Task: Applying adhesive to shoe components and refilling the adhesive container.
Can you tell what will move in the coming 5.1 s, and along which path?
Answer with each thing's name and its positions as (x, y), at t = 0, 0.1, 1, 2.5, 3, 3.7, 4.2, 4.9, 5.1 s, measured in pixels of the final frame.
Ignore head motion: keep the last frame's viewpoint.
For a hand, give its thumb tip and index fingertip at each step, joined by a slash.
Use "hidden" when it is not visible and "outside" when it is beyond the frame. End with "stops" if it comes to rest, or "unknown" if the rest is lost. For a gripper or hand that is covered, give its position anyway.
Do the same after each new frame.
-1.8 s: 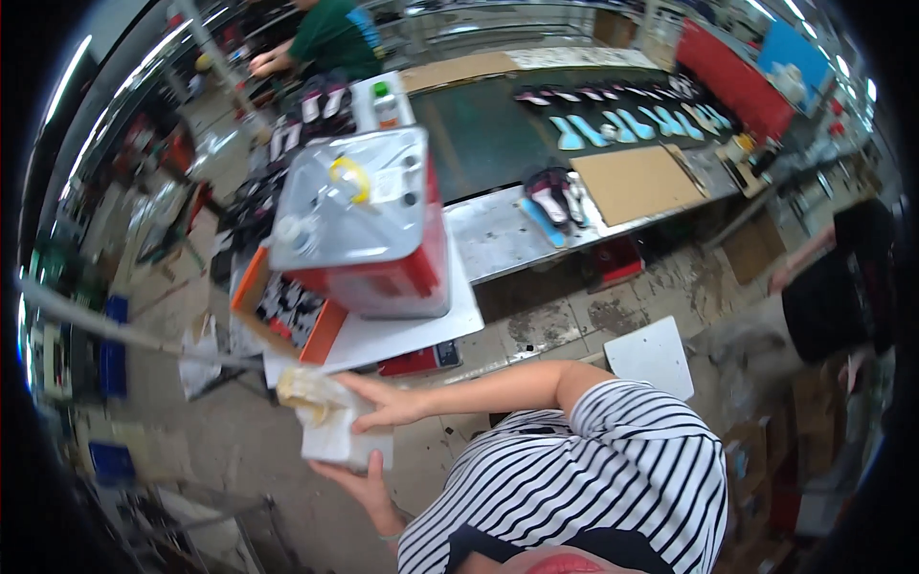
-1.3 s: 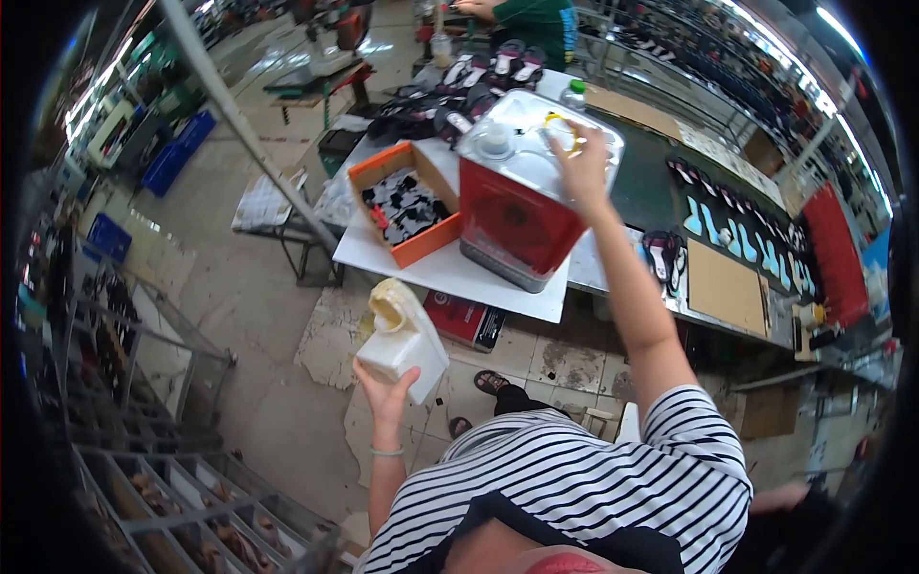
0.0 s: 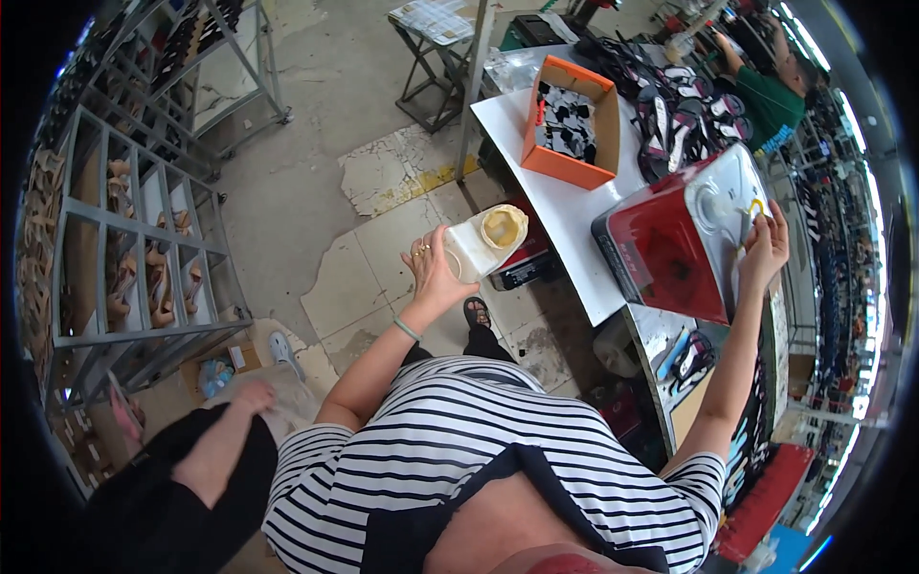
large red metal adhesive can: (684, 240) (683, 241) (630, 297) (584, 310) (582, 309) stops
white plastic glue dispenser: (482, 243) (490, 248) (462, 305) (444, 307) stops
left hand: (473, 284)/(444, 226) (475, 290)/(454, 227) (444, 342)/(429, 279) (433, 342)/(414, 291) (430, 338)/(415, 290) stops
right hand: (762, 215)/(770, 200) (757, 224)/(764, 208) (653, 310)/(653, 287) (512, 324)/(508, 312) (504, 325)/(500, 313) (495, 327)/(492, 316) stops

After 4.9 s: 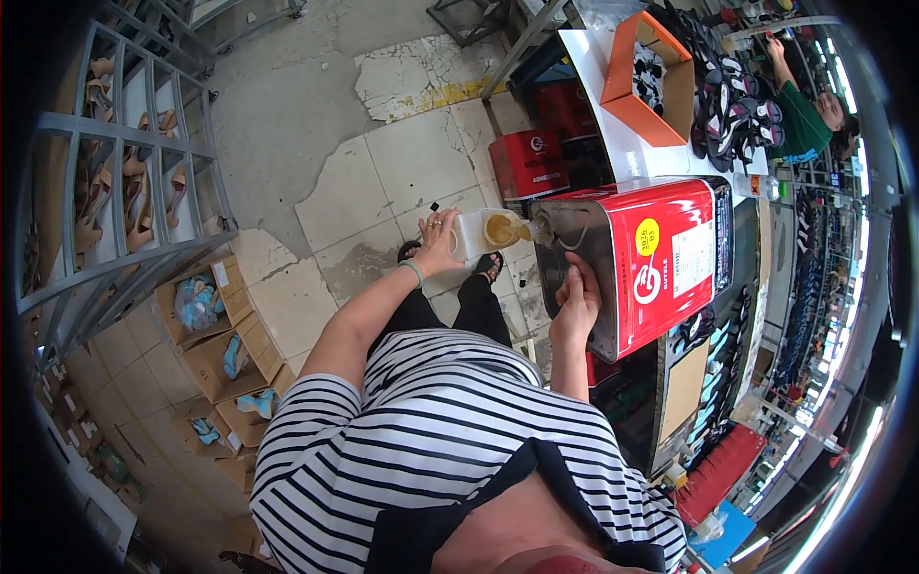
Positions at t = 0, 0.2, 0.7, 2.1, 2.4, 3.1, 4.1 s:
right hand: (573, 267)/(569, 256) (572, 267)/(568, 256) (570, 267)/(566, 256) (559, 270)/(554, 259) stops

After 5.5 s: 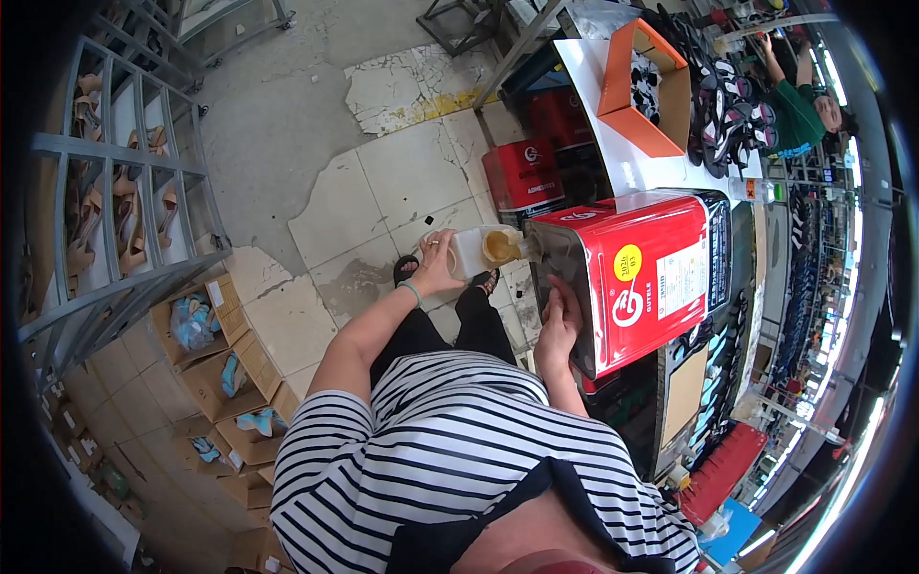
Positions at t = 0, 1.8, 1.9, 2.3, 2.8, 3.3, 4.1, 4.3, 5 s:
large red metal adhesive can: (629, 277) (628, 280) (628, 280) (627, 281) (629, 278) (630, 281) (629, 280) (630, 280) (648, 273)
right hand: (554, 292)/(550, 282) (550, 291)/(546, 281) (549, 291)/(545, 281) (549, 292)/(545, 281) (551, 291)/(547, 281) (554, 292)/(550, 281) (553, 292)/(548, 282) (556, 291)/(551, 281) (627, 281)/(620, 268)

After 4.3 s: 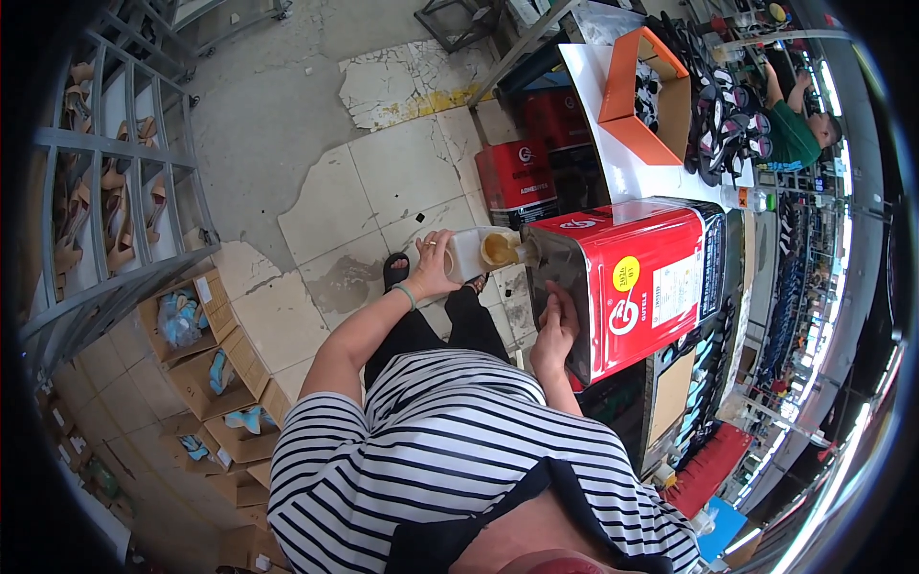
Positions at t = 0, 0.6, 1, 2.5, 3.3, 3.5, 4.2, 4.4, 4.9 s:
large red metal adhesive can: (623, 286) (645, 281) (657, 280) (718, 248) (735, 244) stops
white plastic glue dispenser: (480, 253) (495, 250) (515, 248) (636, 275) (783, 282) (835, 250) (830, 244) (786, 248) (706, 347)
left hand: (459, 283)/(453, 233) (468, 283)/(464, 228) (485, 280)/(482, 223) (581, 283)/(581, 210) (760, 258)/(781, 179) (843, 236)/(848, 151) (774, 216)/(791, 115) (714, 251)/(725, 146) (661, 359)/(709, 305)
right hand: (552, 297)/(548, 287) (624, 292)/(618, 277) (669, 293)/(662, 278) (778, 258)/(778, 241) (775, 302)/(777, 291) (686, 351)/(679, 354) (708, 337)/(703, 340) (692, 319)/(688, 314) (653, 379)/(677, 357)

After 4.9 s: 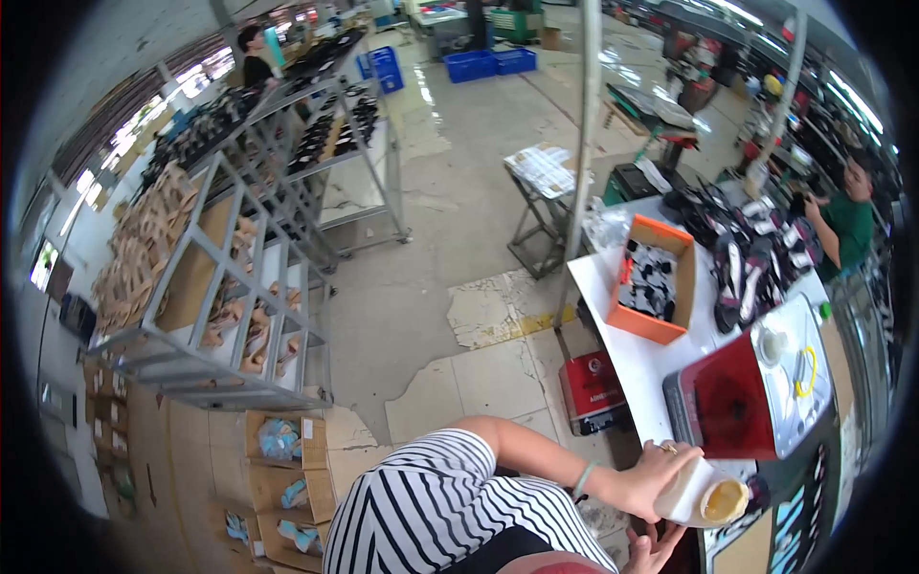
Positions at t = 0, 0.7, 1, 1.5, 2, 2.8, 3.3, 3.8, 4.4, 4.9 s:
large red metal adhesive can: (750, 390) (750, 390) (750, 390) (750, 390) (750, 390) (752, 384) (748, 395) (656, 457) (487, 448) (550, 422)
white plastic glue dispenser: (699, 492) outside (760, 561) (767, 557) stops
left hand: (654, 515)/(698, 447) (670, 564)/(688, 550) (625, 496)/(625, 493) (610, 457)/(605, 462) (638, 349)/(629, 350) (675, 409)/(670, 369) (709, 409)/(674, 393) (606, 480)/(580, 451) (436, 492)/(431, 483) outside
right hand: (639, 534)/(687, 513) outside (751, 558)/outside (750, 541)/(751, 552) (825, 478)/(821, 475) (814, 363)/(814, 360) (821, 337)/(811, 335) (710, 425)/(697, 420) (508, 434)/(502, 440) (553, 411)/(554, 414)

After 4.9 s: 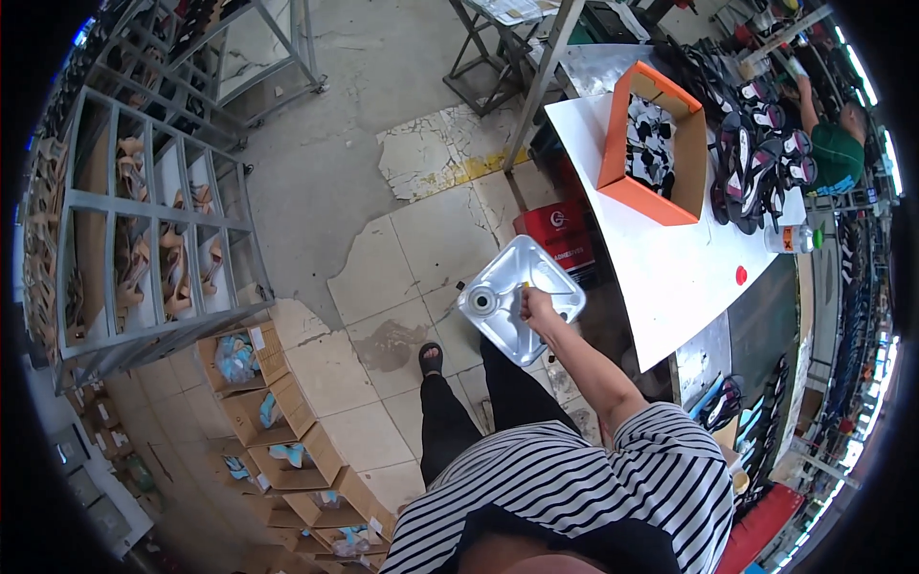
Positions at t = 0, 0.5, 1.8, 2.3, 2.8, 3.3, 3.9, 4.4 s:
large red metal adhesive can: (520, 301) (556, 263) (569, 250) stops
small red cap: (741, 274) (741, 274) (741, 274) (737, 278) (726, 302) (551, 292) (625, 215) (625, 213)
left hand: (395, 507)/(398, 510) (380, 450)/(383, 448) (365, 330)/(366, 333) (360, 331)/(360, 336) (388, 381)/(387, 384) (399, 381)/(400, 382) (421, 386)/(421, 387) (425, 385)/(426, 386)
right hand: (523, 290)/(525, 295) (583, 259)/(586, 259) (536, 316)/(532, 308) (730, 274)/(752, 280) (723, 294)/(732, 290) (566, 299)/(569, 289) (623, 215)/(630, 213) (618, 216)/(624, 214)

